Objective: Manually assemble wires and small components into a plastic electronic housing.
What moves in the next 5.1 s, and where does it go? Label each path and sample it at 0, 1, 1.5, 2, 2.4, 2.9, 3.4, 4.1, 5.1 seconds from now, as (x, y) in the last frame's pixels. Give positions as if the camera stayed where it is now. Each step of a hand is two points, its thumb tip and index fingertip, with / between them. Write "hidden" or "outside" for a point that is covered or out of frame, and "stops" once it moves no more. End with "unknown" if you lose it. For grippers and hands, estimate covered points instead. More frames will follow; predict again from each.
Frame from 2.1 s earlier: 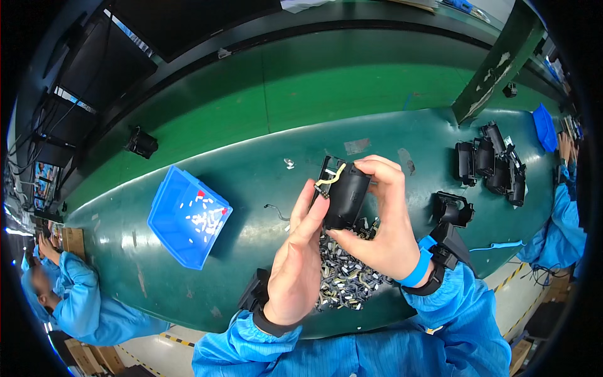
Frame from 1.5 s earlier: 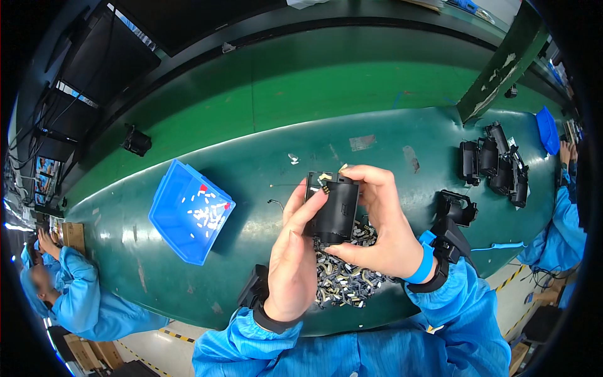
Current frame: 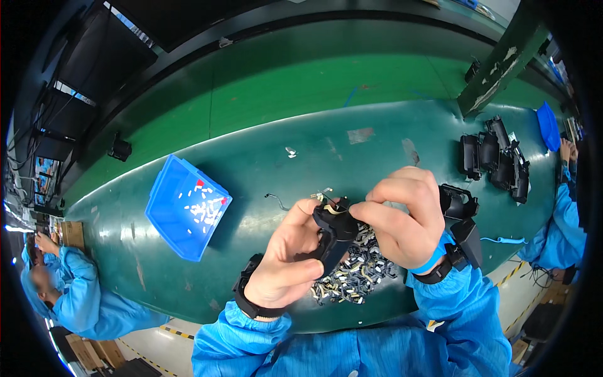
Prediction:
black plastic housing: (334, 234) (324, 227) (316, 230) (325, 225) (326, 224) (329, 225) (333, 236) (260, 62) (240, 85)
thin flex cable: (334, 208) (324, 216) (322, 222) (324, 219) (325, 220) (324, 211) (323, 230) hidden hidden
left hand: (322, 270)/(322, 202) (322, 226)/(321, 228) (320, 237)/(311, 232) (303, 225)/(300, 213) (304, 232)/(304, 224) (304, 230)/(304, 221) (311, 245)/(306, 234) (262, 211)/(249, 185) (311, 203)/(307, 199)
right hand: (370, 225)/(364, 208) (338, 240)/(340, 214) (336, 250)/(331, 231) (342, 243)/(339, 229) (342, 243)/(343, 210) (339, 244)/(337, 206) (342, 260)/(336, 222) (262, 70)/(260, 49) (339, 183)/(343, 178)

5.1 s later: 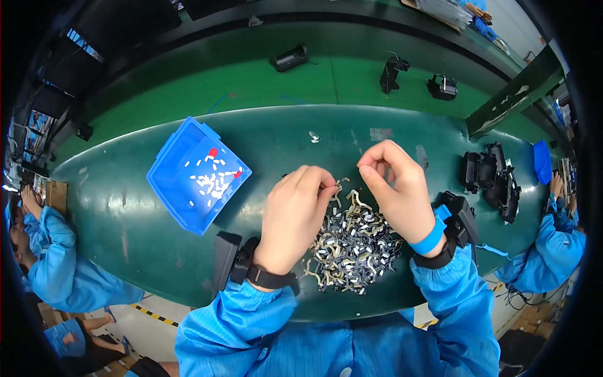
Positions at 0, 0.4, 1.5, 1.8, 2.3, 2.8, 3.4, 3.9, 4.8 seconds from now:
black plastic housing: (443, 87) (443, 87) (443, 87) (443, 87) (443, 87) (443, 87) (367, 138) (381, 182) (378, 187)
thin flex cable: (340, 183) (357, 175) (368, 170) (337, 163) (311, 204) (260, 194) hidden hidden (361, 149)
left hand: (328, 190)/(326, 185) (335, 217)/(346, 205) (202, 162)/(201, 163) (219, 173)/(220, 162) (295, 219)/(299, 206) (253, 196)/(249, 194) (318, 208)/(268, 160) (343, 220)/(354, 185) (308, 204)/(338, 152)
right hand: (361, 173)/(366, 169) (362, 208)/(361, 211) (358, 196)/(367, 194) (345, 187)/(347, 192) (324, 178)/(320, 188) (364, 144)/(365, 144) (394, 99)/(340, 121) (381, 226)/(410, 126) (349, 224)/(399, 165)

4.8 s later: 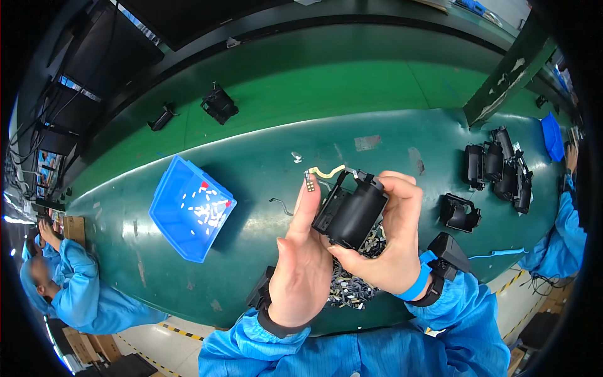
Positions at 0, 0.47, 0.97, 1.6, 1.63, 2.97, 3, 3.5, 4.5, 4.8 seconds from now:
black plastic housing: (351, 209) (360, 206) (356, 208) (354, 209) (354, 209) (321, 233) (321, 234) (323, 235) (330, 225) (330, 223)
thin flex cable: (326, 173) (345, 180) (338, 182) (342, 187) (342, 187) (314, 212) (314, 212) (323, 204) (343, 186) (346, 192)
left hand: (273, 238)/(307, 178) (294, 248)/(325, 190) (291, 256)/(327, 199) (284, 254)/(334, 211) (283, 254)/(334, 211) (314, 223)/(294, 240) (315, 224)/(294, 240) (320, 222)/(298, 213) (337, 267)/(326, 210) (340, 279)/(326, 216)
right hand: (333, 245)/(377, 180) (334, 243)/(380, 178) (333, 247)/(377, 179) (333, 248)/(372, 181) (333, 248)/(372, 181) (327, 252)/(338, 210) (326, 251)/(336, 209) (327, 254)/(336, 207) (326, 252)/(350, 188) (335, 240)/(346, 194)

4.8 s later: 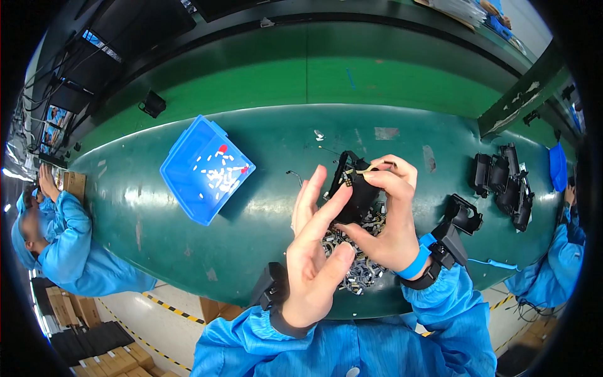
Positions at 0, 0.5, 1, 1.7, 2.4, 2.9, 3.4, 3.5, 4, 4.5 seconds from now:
black plastic housing: (352, 191) (353, 195) (339, 206) (337, 223) (335, 223) (330, 229) (336, 228) (337, 230) (346, 223) (352, 221)
thin flex cable: (367, 170) (362, 174) (350, 189) (351, 216) (340, 213) (336, 218) (339, 215) (338, 217) (342, 207) (346, 206)
left hand: (353, 250)/(346, 189) (337, 248)/(335, 200) (359, 234)/(333, 194) (346, 250)/(329, 216) (348, 254)/(333, 214) (327, 226)/(325, 222) (325, 217)/(313, 203) (317, 220)/(307, 206) (318, 236)/(335, 218) (329, 237)/(336, 219)
right hand: (345, 219)/(367, 171) (353, 221)/(352, 183) (338, 235)/(352, 193) (366, 223)/(364, 214) (347, 241)/(355, 210) (350, 243)/(349, 221) (351, 240)/(351, 226) (351, 244)/(350, 224) (353, 237)/(359, 205) (353, 239)/(355, 209)

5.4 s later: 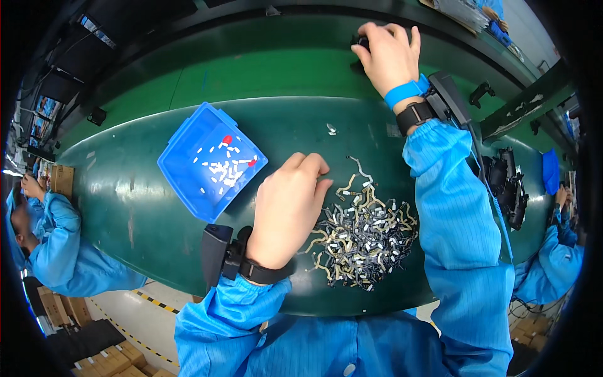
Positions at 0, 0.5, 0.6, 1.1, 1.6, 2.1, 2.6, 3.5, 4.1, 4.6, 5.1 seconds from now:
black plastic housing: (363, 47) (250, 46) stops
black plastic housing: (466, 211) (466, 211) (466, 211) (466, 211) (466, 211) (466, 211) (466, 211) (466, 211) (472, 221) (386, 169) (384, 180)
thin flex cable: (316, 170) (315, 168) (319, 166) (381, 180) (389, 185) (398, 171) (377, 208) (375, 262) (331, 216) (364, 147) (382, 152)
left hand: (324, 183)/(320, 171) (316, 198)/(312, 191) (324, 194)/(320, 189) (363, 208)/(367, 199) (364, 202)/(366, 194) (206, 146)/(201, 145) (313, 199)/(317, 175) (367, 266)/(377, 265) (333, 215)/(328, 214) (292, 191)/(326, 165) (326, 190)/(367, 165)
right hand: (357, 44)/(364, 33) (395, 103)/(397, 89) (399, 150)/(401, 142) (372, 201)/(373, 201) (371, 201)/(379, 198) (382, 189)/(391, 191) (392, 204)/(375, 217) (387, 251)/(386, 249) (459, 227)/(493, 214) (376, 206)/(418, 143) (368, 210)/(421, 155)

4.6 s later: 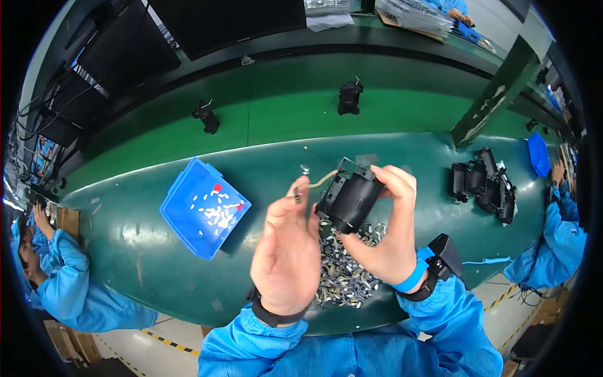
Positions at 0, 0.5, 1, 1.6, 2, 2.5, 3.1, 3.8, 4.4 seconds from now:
black plastic housing: (350, 196) (353, 205) (354, 197) (339, 208) (340, 207) (334, 220) (328, 221) (329, 221) (324, 224)
thin flex cable: (318, 183) (344, 182) (349, 183) (339, 182) (343, 186) (348, 200) (345, 207) stops
left hand: (263, 226)/(288, 202) (295, 223)/(328, 197) (294, 232)/(341, 201) (280, 224)/(327, 197) (304, 232)/(342, 202) (353, 241)/(331, 209) (315, 219)/(319, 223) (326, 222)/(326, 223) (332, 227)/(322, 220)
right hand: (347, 230)/(369, 170) (341, 234)/(379, 178) (345, 227)/(381, 174) (339, 238)/(358, 181) (335, 242)/(356, 180) (330, 246)/(329, 205) (330, 254)/(327, 211) (328, 255)/(338, 207) (327, 258)/(330, 209)

